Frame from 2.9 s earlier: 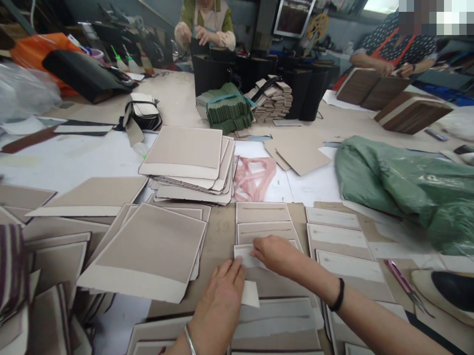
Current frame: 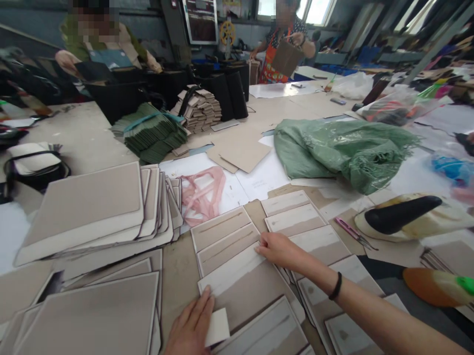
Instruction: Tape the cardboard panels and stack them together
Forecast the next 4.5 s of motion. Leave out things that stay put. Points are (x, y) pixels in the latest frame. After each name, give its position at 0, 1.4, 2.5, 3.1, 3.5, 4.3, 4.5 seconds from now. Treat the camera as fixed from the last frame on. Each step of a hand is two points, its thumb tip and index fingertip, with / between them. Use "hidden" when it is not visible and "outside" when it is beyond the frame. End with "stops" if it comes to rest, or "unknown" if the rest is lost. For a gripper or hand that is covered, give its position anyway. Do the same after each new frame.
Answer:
bundle of white tape strips: (218, 326) outside (202, 312) (221, 294) (221, 285) stops
white tape strip: hidden hidden (210, 299) (200, 260) stops
left hand: (183, 342)/(210, 300) (214, 314)/(236, 314) (220, 304)/(222, 309) (194, 313)/(210, 278) (192, 309)/(211, 270) (190, 301)/(209, 267) (193, 298)/(211, 267)
right hand: (259, 249)/(263, 251) (214, 297)/(226, 311) (224, 281)/(235, 289) (212, 252)/(217, 251) stops

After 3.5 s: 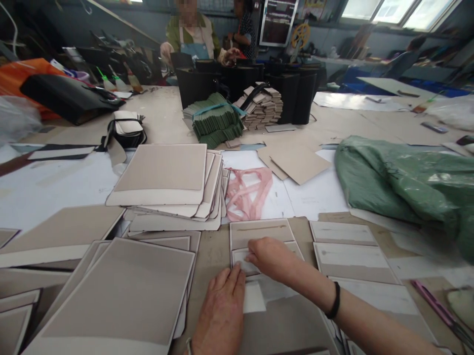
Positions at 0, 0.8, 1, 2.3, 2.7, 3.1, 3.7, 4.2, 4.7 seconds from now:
bundle of white tape strips: (253, 297) (252, 295) (252, 295) (247, 296) (247, 294) (247, 292) (247, 289) (221, 266) (257, 307)
white tape strip: (247, 260) (247, 261) (246, 260) (266, 257) (266, 257) (266, 258) (267, 259) stops
left hand: (222, 309)/(243, 274) (222, 299)/(242, 270) (223, 296)/(243, 271) (220, 292)/(238, 272) unknown
right hand: (250, 257)/(253, 257) (248, 258)/(251, 255) (249, 258)/(251, 256) (295, 250)/(298, 254) (295, 250)/(299, 254) (294, 251)/(300, 255) (295, 251)/(294, 254) (300, 248)/(302, 262) (276, 275)/(282, 290)

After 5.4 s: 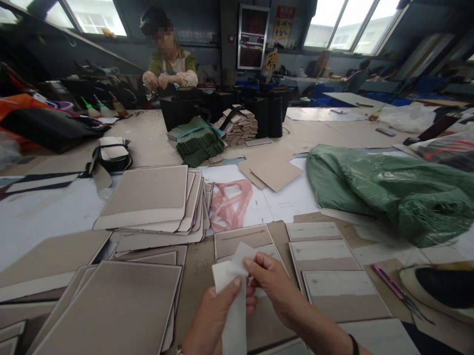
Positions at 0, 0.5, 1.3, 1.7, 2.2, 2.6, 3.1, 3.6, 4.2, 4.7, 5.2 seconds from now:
bundle of white tape strips: (233, 311) (221, 296) (224, 265) (230, 263) (230, 263) (229, 262) (228, 264) (227, 267) (227, 266) stops
white tape strip: (241, 259) (253, 244) (226, 239) (226, 238) (224, 238) (240, 236) stops
left hand: (244, 277)/(248, 284) (236, 286)/(238, 309) (208, 276)/(222, 253) (209, 274)/(223, 248) (210, 271)/(224, 247) stops
right hand: (244, 258)/(244, 268) (250, 242)/(253, 250) (232, 235)/(232, 236) (232, 234)/(232, 235) (231, 234)/(231, 234) (264, 235)/(266, 239) (267, 232)/(269, 236) stops

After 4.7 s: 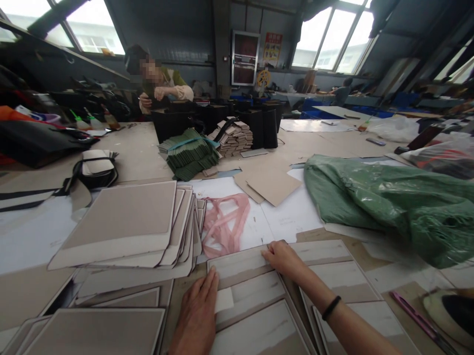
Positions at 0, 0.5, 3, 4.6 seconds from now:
white tape strip: (238, 266) (239, 264) (244, 252) (244, 252)

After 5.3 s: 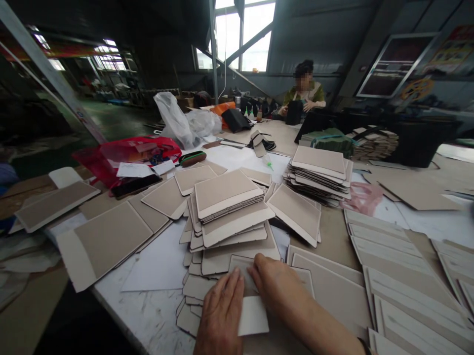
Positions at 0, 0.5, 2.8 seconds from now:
left hand: (226, 316)/(244, 280) (225, 312)/(243, 277) (230, 301)/(243, 276)
right hand: (254, 268)/(254, 272) (256, 267)/(256, 271) (303, 280)/(314, 285)

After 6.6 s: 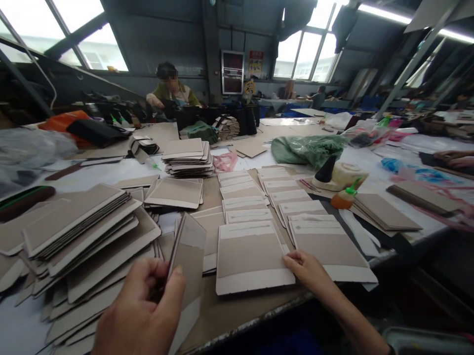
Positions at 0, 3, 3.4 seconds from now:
beige cardboard panel: (187, 276) (182, 226) (189, 218)
beige cardboard panel: (245, 206) (240, 217) (211, 232)
left hand: (180, 266)/(170, 277) (173, 209)/(164, 215) (193, 195)/(182, 210)
right hand: (284, 256)/(286, 263) (263, 209)/(265, 213) (210, 198)/(215, 198)

